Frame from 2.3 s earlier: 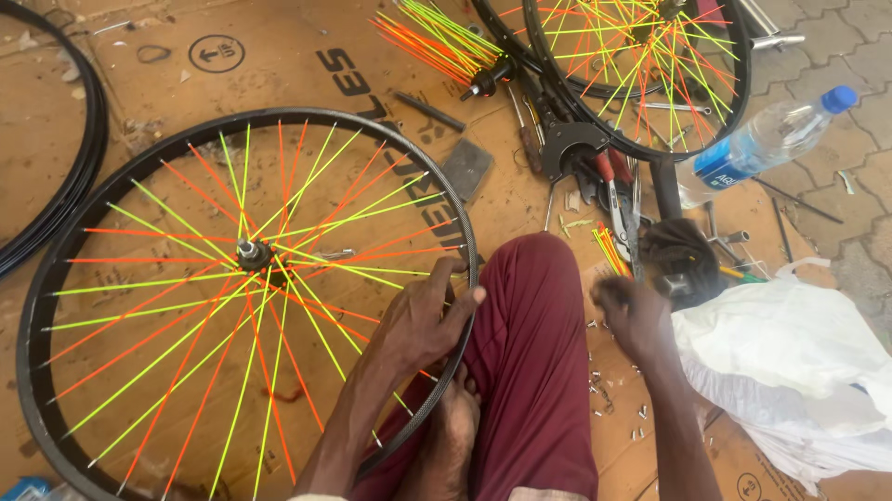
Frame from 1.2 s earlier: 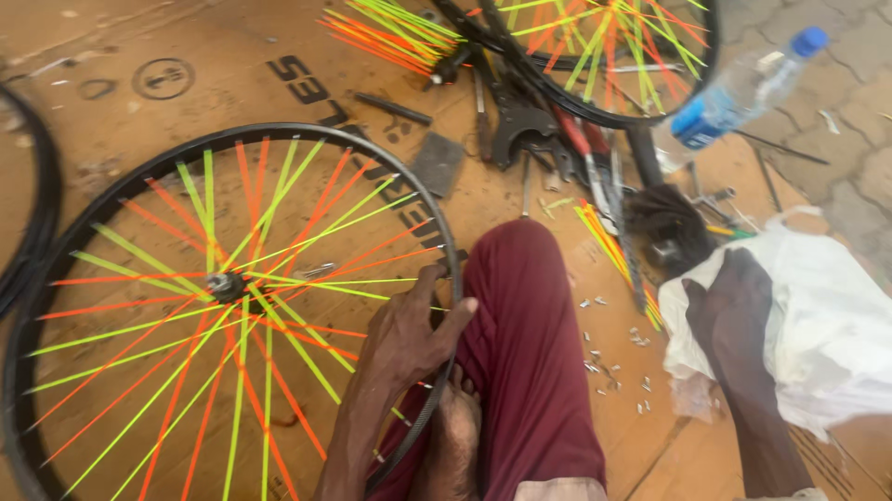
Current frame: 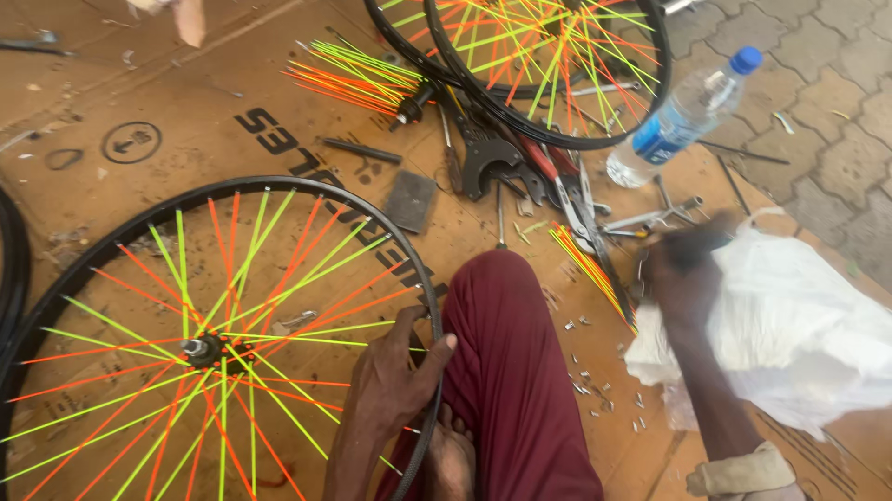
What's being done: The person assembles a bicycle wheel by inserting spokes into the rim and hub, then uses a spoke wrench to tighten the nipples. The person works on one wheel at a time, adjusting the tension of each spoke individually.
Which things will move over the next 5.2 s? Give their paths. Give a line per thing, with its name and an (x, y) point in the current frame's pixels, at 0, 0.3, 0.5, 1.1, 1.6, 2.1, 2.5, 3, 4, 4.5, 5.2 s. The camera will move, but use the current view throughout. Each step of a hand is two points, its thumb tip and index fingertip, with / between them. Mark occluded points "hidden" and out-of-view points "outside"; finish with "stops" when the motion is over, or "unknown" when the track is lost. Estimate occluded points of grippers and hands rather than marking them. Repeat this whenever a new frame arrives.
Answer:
black bicycle wheel with neon spokes: (212, 369) (202, 378) (194, 365) (180, 313) outside (0, 258) outside outside (210, 261) (210, 255) (221, 252)
black-handled hammer: (693, 245) (750, 269) (702, 249) (644, 189) (644, 189) hidden hidden hidden hidden hidden hidden
dark rag: (683, 253) (696, 263) (656, 261) (640, 222) (640, 222) hidden hidden hidden hidden hidden hidden
black hub with loose neon spokes: (369, 84) (369, 84) (369, 84) (369, 84) (369, 84) (355, 93) (369, 49) (393, 46) stops
left hand: (453, 338)/(425, 310) (434, 350)/(409, 325) (420, 347)/(396, 323) (388, 305)/(378, 289) (382, 358)/(415, 343) (322, 339)/(365, 335) outside unknown
right hand: (656, 241)/(668, 242) (753, 233)/(745, 233) (715, 227)/(701, 226) (531, 196)/(554, 161) (515, 150)/(517, 132) (366, 72)/(373, 62) outside (403, 100)/(399, 93) (422, 205)/(425, 195) (429, 198)/(435, 188) (435, 189)/(434, 195)

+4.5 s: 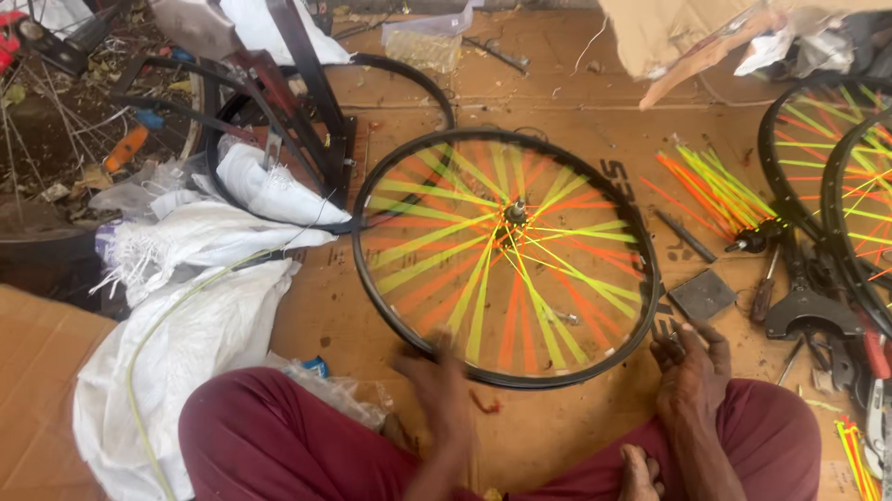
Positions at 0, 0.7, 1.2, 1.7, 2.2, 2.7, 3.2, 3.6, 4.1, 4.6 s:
black bicycle wheel with neon spokes: (506, 257) (514, 261) (512, 262) (531, 273) (589, 287) (612, 289) (627, 289) (630, 284) (621, 282) (629, 284)
round silver spoke wrench: (666, 330) (674, 338) (664, 341) (712, 317) (642, 259) (547, 278) (494, 280) (486, 272) (476, 272) (481, 279)
left hand: (445, 337)/(416, 342) (373, 248)/(349, 237) (373, 247)/(374, 238) (415, 264)/(390, 229) (463, 253)/(449, 222) (435, 266)/(450, 276) (458, 266)/(464, 290) (457, 261)/(466, 281) (444, 259)/(454, 275) (450, 267)/(461, 279)
right hand: (684, 329)/(694, 325) (699, 327)/(689, 330) (681, 325)/(683, 328) (687, 317)/(720, 300) (623, 276)/(660, 235) (531, 296)/(545, 265) (491, 286)/(497, 274) (482, 286)/(499, 287) (467, 278)/(482, 271) (476, 280)/(485, 264)

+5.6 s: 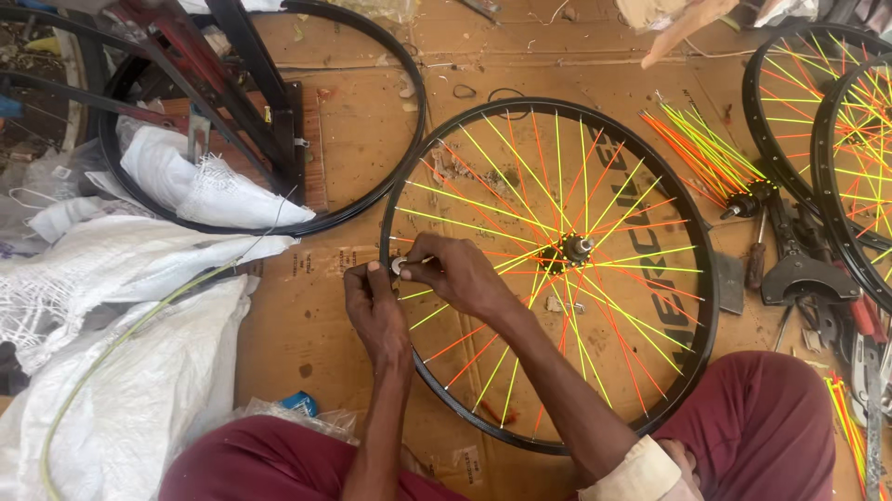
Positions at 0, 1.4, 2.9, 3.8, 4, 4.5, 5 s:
black bicycle wheel with neon spokes: (549, 274) (554, 261) (573, 255) (575, 265) stops
round silver spoke wrench: (400, 266) (409, 262) (447, 237) (430, 238) stops
left hand: (371, 260)/(385, 272) (381, 250)/(391, 272) (397, 227)/(413, 241) (403, 238)/(417, 248) stops
right hand: (401, 270)/(412, 261) (405, 273)/(415, 257) (440, 252)/(441, 220) (428, 245)/(436, 227) (440, 245)/(450, 230) (428, 253)/(439, 236) (424, 261)/(435, 238)

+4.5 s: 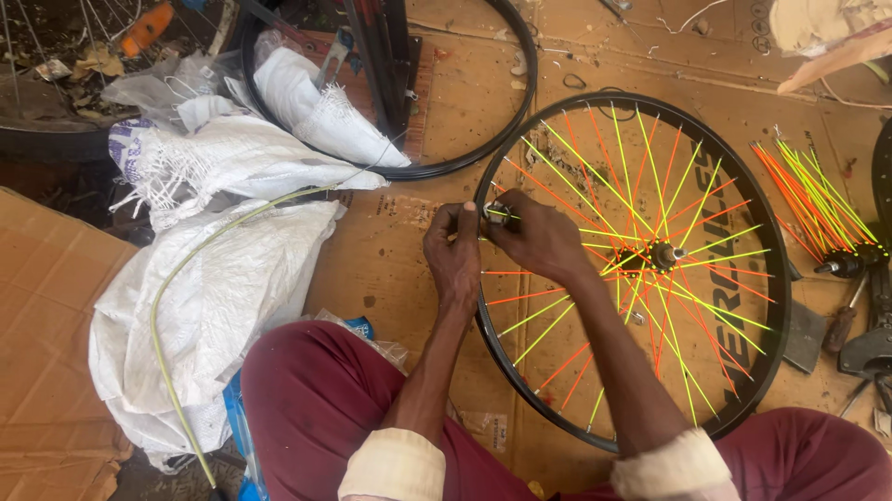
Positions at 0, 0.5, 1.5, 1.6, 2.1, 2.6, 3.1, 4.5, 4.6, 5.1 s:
round silver spoke wrench: (498, 212) (497, 213) (499, 212) (497, 210) (499, 211) (499, 210) (499, 213) (496, 239) stops
left hand: (469, 203)/(478, 219) (468, 206)/(477, 221) (470, 203)/(480, 224) (472, 203)/(479, 224) (472, 205)/(479, 225) (474, 205)/(481, 226) (476, 202)/(478, 227) (467, 199)/(461, 245) (466, 199)/(461, 246) (465, 199)/(468, 242)
right hand: (488, 224)/(502, 210) (483, 229)/(499, 211) (496, 225)/(508, 211) (495, 216)/(512, 205) (498, 221)/(510, 208) (497, 217)/(511, 212) (496, 216)/(511, 209) (487, 257)/(493, 240) (492, 256)/(497, 235) (488, 246)/(492, 228)

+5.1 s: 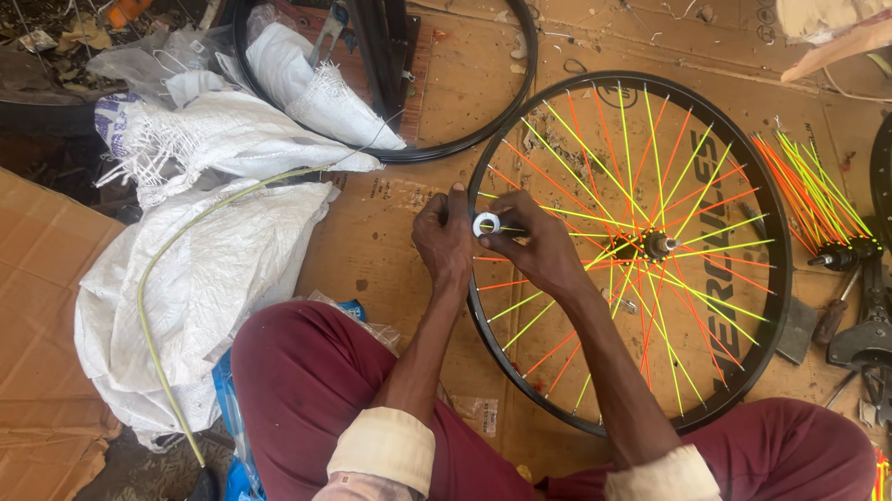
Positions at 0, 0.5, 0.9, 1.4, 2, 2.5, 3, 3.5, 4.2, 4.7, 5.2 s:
round silver spoke wrench: (486, 225) (485, 228) (485, 228) (485, 225) (487, 222) (487, 223) (486, 222) (491, 226) (492, 251) (494, 195) (494, 193)
left hand: (456, 185)/(458, 228) (457, 184)/(455, 228) (456, 184)/(453, 229) (457, 186)/(460, 227) (459, 184)/(457, 227) (459, 183)/(463, 223) (460, 185)/(458, 227) (461, 184)/(461, 227) (461, 175)/(465, 220) (469, 180)/(477, 184) (472, 182)/(479, 190)
right hand: (477, 232)/(482, 215) (486, 241)/(493, 226) (486, 238)/(492, 225) (480, 239)/(485, 221) (478, 232)/(486, 208) (483, 243)/(497, 226) (490, 236)/(492, 212) (482, 246)/(493, 220) (489, 262)/(488, 233) (494, 206)/(505, 190) (487, 202)/(511, 190)

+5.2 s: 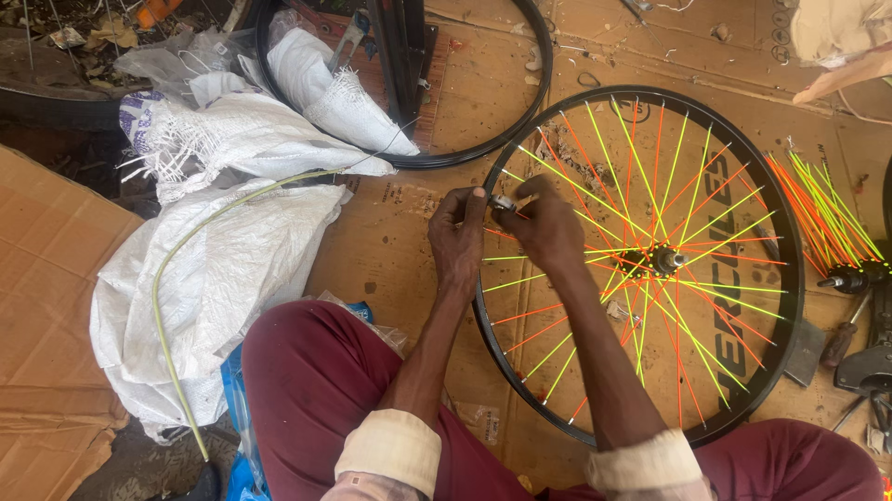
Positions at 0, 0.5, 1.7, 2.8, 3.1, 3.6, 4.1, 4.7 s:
round silver spoke wrench: (502, 203) (503, 209) (502, 208) (493, 233) stops
left hand: (480, 191)/(487, 200) (477, 193)/(487, 200) (480, 195)/(484, 207) (473, 193)/(469, 233) stops
right hand: (494, 211)/(518, 200) (498, 220)/(514, 214) (494, 217)/(521, 204) (498, 246)/(494, 222) (486, 248)/(500, 235) stops

